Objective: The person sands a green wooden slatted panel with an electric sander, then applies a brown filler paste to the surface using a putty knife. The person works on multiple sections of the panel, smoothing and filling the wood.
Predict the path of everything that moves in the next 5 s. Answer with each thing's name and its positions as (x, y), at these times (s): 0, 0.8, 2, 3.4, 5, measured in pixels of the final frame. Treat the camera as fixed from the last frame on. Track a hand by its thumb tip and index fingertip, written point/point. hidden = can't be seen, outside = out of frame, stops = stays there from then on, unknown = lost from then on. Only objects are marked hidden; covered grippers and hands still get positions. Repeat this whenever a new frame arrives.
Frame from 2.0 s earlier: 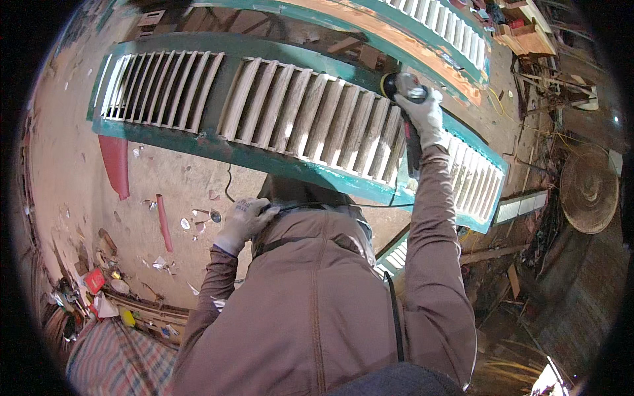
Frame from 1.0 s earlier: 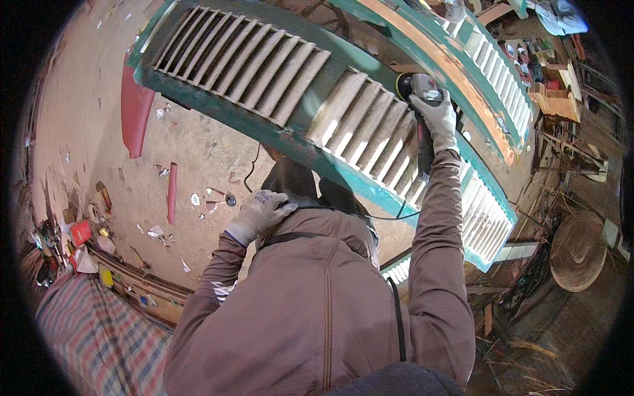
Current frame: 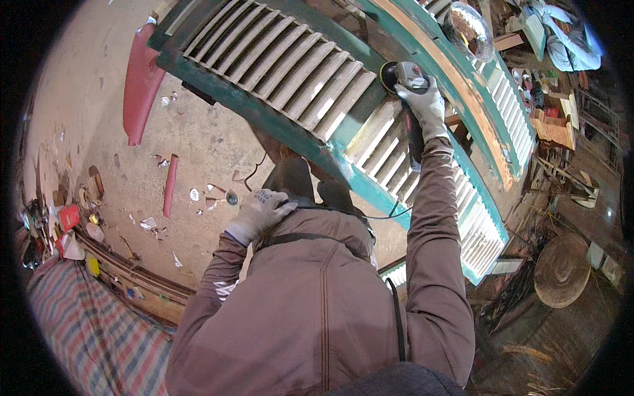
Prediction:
electric disc sander: (412, 105) (399, 87) (338, 32) (296, 9) (316, 30)
left hand: (295, 207)/(282, 204) (287, 202)/(276, 198) (259, 195)/(251, 188) (185, 151)/(191, 145) (184, 137)/(191, 131)
right hand: (396, 88)/(422, 78) (381, 69)/(412, 59) (311, 18)/(344, 2) outside (298, 12)/(338, 7)

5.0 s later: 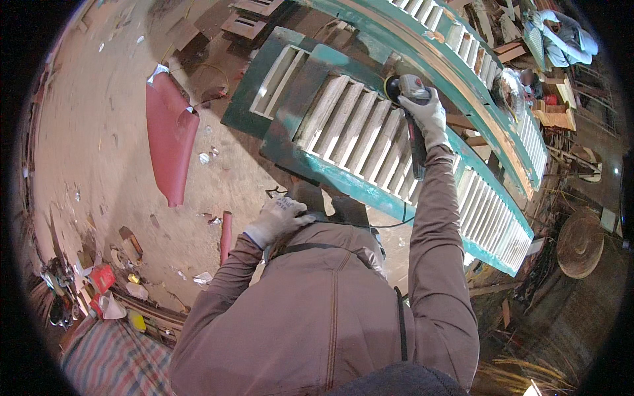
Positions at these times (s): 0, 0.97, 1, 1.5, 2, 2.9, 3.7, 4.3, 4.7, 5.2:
electric disc sander: (414, 117) (421, 126) (421, 127) (428, 135) (459, 163) (445, 204) (381, 130) (298, 106) (298, 117) (298, 119)
left hand: (302, 224)/(305, 217) (311, 224)/(299, 215) (310, 226)/(298, 216) (310, 220)/(298, 213) (325, 227)/(316, 216) (317, 216)/(310, 205) (359, 176)/(353, 165) (298, 153)/(274, 135) (301, 159)/(274, 143) (301, 160)/(275, 142)
right hand: (400, 99)/(425, 89) (404, 102)/(429, 95) (405, 104)/(429, 97) (419, 114)/(445, 108) (455, 142)/(473, 144) (462, 188)/(461, 171) (431, 181)/(455, 177) (429, 190)/(447, 186) (436, 197)/(450, 190) (436, 201)/(449, 193)

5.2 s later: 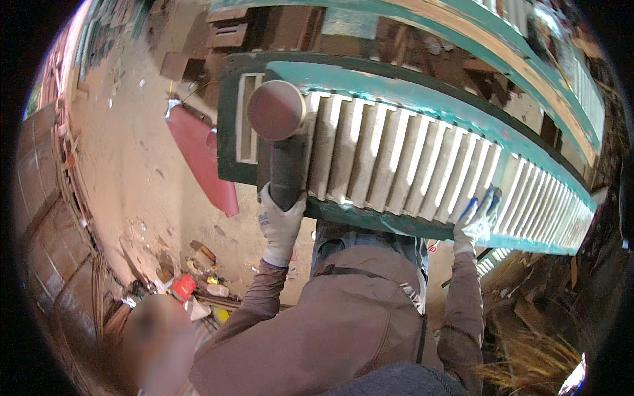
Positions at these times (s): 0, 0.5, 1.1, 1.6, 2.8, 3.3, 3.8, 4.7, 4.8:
electric disc sander: (285, 153) (282, 137) (278, 152) stops
left hand: (304, 194)/(273, 182) (298, 179)/(271, 168) (354, 171)/(348, 149) (346, 63)/(354, 58) (346, 66)/(355, 58) (344, 69)/(351, 33) (345, 68)/(351, 34) (317, 97)/(320, 54) (318, 94)/(326, 53)
right hand: (476, 199)/(493, 187) (470, 185)/(488, 175) (474, 186)/(492, 177) (473, 187)/(491, 177) (474, 188)/(491, 178) (473, 188)/(492, 178) (473, 190)/(492, 181) (471, 200)/(486, 186) (470, 198)/(485, 185)

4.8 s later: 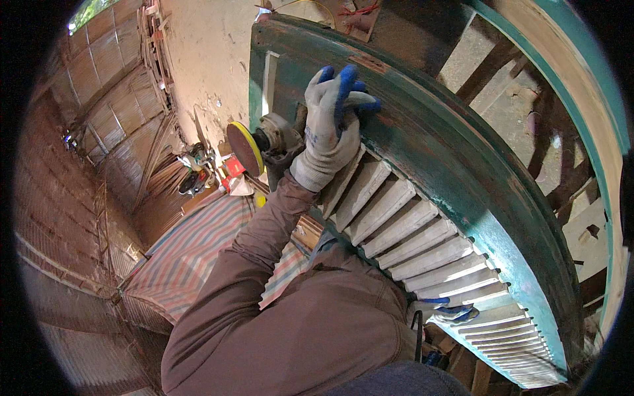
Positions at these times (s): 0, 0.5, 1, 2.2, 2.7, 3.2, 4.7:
electric disc sander: (277, 158) (277, 158) (277, 168) (371, 343) (362, 348) (228, 219) (237, 280)
green wooden slatted panel: (500, 334) (500, 334) (500, 334) (500, 334) (500, 334) (500, 334) (505, 318)
left hand: (335, 109)/(345, 67) (365, 96)/(379, 60) (321, 193)/(289, 185) (364, 316)/(373, 308) (372, 328)/(382, 313) (280, 188)/(264, 170) (442, 275)/(451, 278)
right hand: (456, 287)/(479, 291) (456, 289)/(472, 300) (429, 285)/(452, 301) (419, 324)/(427, 297) (436, 323)/(441, 300) (460, 305)/(482, 316) (573, 293)/(588, 287)

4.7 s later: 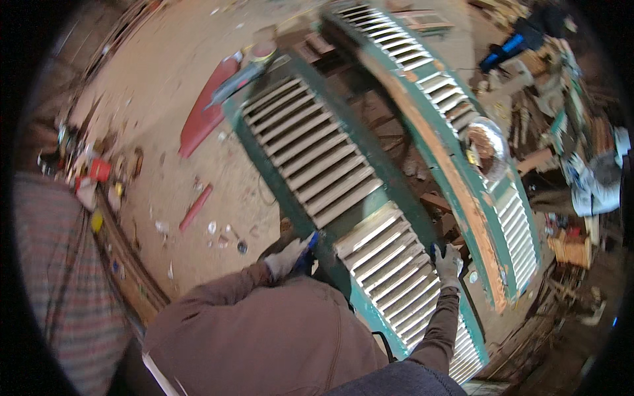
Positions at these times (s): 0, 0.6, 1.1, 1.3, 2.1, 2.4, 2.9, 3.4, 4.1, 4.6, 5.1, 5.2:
green wooden slatted panel: (384, 257) (390, 255) (389, 256) (397, 256) (400, 255) (397, 253) (405, 258) (395, 260) (341, 240) (355, 284) (342, 307) (345, 314)
left hand: (314, 234)/(319, 246) (326, 229)/(328, 237) (328, 231)/(325, 245) (337, 233)/(323, 246) (336, 236)/(324, 241) (338, 249)/(315, 250) (339, 251)/(320, 255) (344, 250)/(331, 247) (288, 180)/(280, 172) (266, 65)/(271, 48) (265, 74)/(269, 65) (263, 76)/(266, 67)
right hand: (434, 248)/(446, 247) (456, 246)/(460, 248) (454, 252)/(457, 258) (460, 253)/(462, 256) (459, 268)/(467, 261) (464, 261)/(469, 257) (488, 278)/(486, 277) (493, 324)/(502, 322) (459, 371)/(470, 368) (472, 354)/(480, 351) (434, 342)/(450, 351) (432, 344)/(450, 358)

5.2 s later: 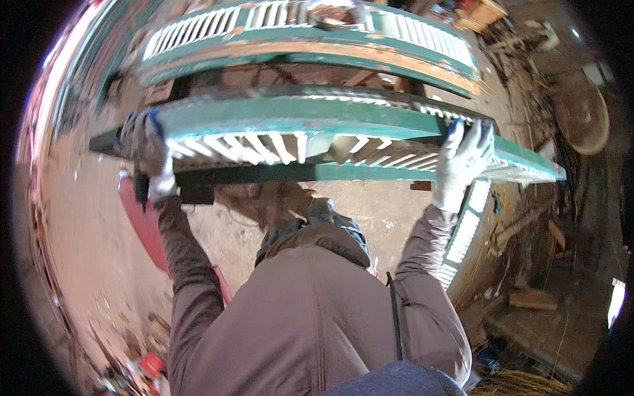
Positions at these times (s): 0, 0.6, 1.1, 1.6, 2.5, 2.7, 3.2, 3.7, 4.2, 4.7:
electric disc sander: (141, 184) (141, 184) (141, 184) (141, 184) (141, 184) (141, 184) (142, 151) (135, 171) (87, 166) (156, 100)
green wooden slatted panel: (381, 147) (364, 150) (389, 150) (397, 150) (281, 153) (286, 149) (291, 146) (297, 139) (312, 143) (310, 155)
left hand: (156, 122)/(152, 111) (167, 111)/(161, 95) (161, 110)/(159, 93) (152, 115)/(152, 99) (127, 170)/(119, 164) (144, 165)/(131, 164) (166, 157)/(145, 146) (149, 169)/(152, 165) (112, 169)/(115, 142) (177, 109)/(180, 101)
right hand: (458, 124)/(480, 120) (243, 103)/(270, 84) (230, 96)/(260, 100) (221, 105)/(254, 103) (257, 99)/(269, 93) (279, 83)/(278, 65) (299, 77)/(303, 62) (302, 77)/(312, 66) (286, 76)/(298, 70) (281, 78)/(291, 68)

